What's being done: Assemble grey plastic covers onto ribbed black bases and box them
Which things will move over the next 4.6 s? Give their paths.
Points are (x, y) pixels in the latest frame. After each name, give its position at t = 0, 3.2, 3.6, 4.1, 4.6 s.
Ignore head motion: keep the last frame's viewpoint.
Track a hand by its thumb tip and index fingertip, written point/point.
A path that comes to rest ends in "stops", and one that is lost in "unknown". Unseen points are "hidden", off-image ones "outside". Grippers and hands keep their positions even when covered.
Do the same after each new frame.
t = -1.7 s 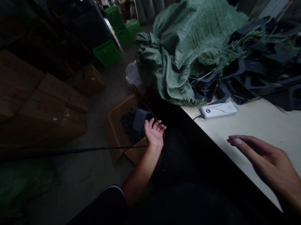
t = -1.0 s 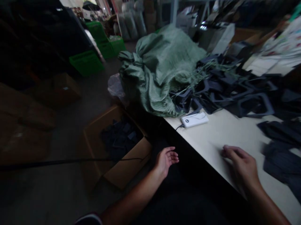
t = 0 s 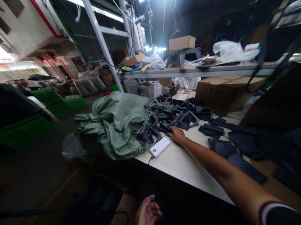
ribbed black base: hidden (189, 143) (194, 141) (195, 141) (188, 146)
left hand: (151, 196)/(152, 195) outside outside outside (173, 189)/(176, 184)
right hand: (168, 132)/(169, 128) (194, 147)/(196, 145) (197, 147)/(199, 145) (198, 146)/(202, 146) (193, 155)/(194, 154)

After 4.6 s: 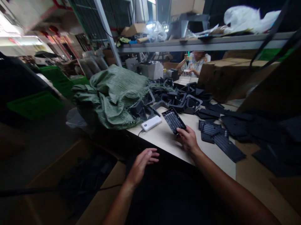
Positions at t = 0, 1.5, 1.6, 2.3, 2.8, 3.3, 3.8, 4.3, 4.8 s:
ribbed black base: (174, 121) (146, 164) (143, 164) (146, 160) (141, 154) (142, 154) (141, 154) (141, 152) (145, 150)
grey plastic cover with keyhole: hidden (196, 127) (187, 131) (175, 133) (148, 150) (147, 151) (147, 151) (146, 153) (149, 156)
left hand: (150, 151)/(156, 150) (139, 154)/(157, 161) (135, 152)/(154, 157) (132, 147)/(148, 145) (132, 142)/(147, 140) (135, 142)/(149, 142) (133, 142)/(148, 140) (135, 142)/(149, 139) (137, 140)/(150, 138)
right hand: (177, 128)/(179, 129) (197, 130)/(198, 126) (188, 132)/(189, 126) (173, 140)/(173, 132) (148, 162)/(148, 146) (146, 163)/(147, 149) (146, 163)/(147, 149) (148, 156)/(149, 144) (146, 151)/(146, 150)

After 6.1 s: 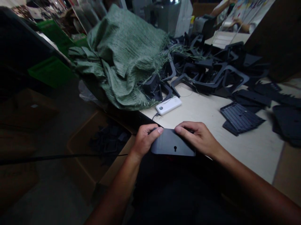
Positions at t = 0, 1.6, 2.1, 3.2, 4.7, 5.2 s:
ribbed black base: (169, 136) (157, 116) (160, 122) (158, 119) (171, 113) (167, 119)
grey plastic cover with keyhole: (173, 144) (157, 129) (161, 129) (160, 127) (169, 128) (167, 129)
left hand: (164, 128)/(158, 139) (149, 107)/(160, 115) (156, 114)/(162, 115) (154, 113)/(161, 113) (152, 114)/(162, 118) unknown
right hand: (173, 132)/(173, 136) (160, 132)/(161, 133) (160, 129)/(157, 127) (162, 123)/(159, 128) (172, 122)/(165, 124) (165, 129)/(163, 127)

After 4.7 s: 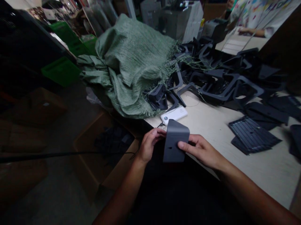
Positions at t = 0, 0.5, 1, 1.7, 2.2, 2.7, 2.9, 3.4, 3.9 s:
ribbed black base: (177, 131) (173, 138) (173, 143) (164, 144) (160, 157) hidden hidden hidden hidden
grey plastic cover with keyhole: (174, 148) (173, 149) (174, 153) (170, 153) (164, 159) hidden hidden hidden hidden
right hand: (178, 143)/(170, 143) (170, 151)/(168, 145) (173, 158)/(172, 152) (179, 151)/(173, 146) (174, 153)/(172, 151) (185, 142)/(182, 141) (193, 136)/(193, 136) (194, 137)/(198, 144) (192, 134)/(196, 142)

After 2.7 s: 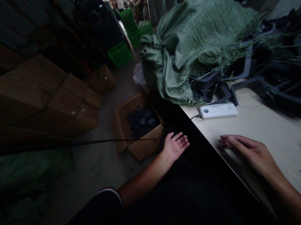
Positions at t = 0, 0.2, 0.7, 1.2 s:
left hand: (173, 132)/(180, 132) (190, 136)/(199, 137) (279, 153)/(283, 156) (270, 114)/(273, 113)
right hand: (226, 138)/(221, 137) (239, 137)/(237, 139) (241, 138)/(242, 148) (237, 135)/(238, 146)

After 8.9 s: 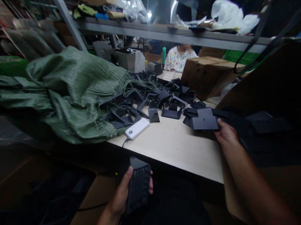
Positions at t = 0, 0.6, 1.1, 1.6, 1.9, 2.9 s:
ribbed black base: (138, 186) (138, 160) (138, 149) (128, 148) (129, 144) (128, 139)
grey plastic cover with keyhole: hidden (200, 127) (197, 128) (185, 129) (170, 133) (136, 135)
left hand: (133, 166)/(151, 173) (133, 148)/(149, 154) (132, 137)/(149, 144) (113, 133)/(134, 133) (109, 130)/(130, 127) (118, 127)/(137, 126)

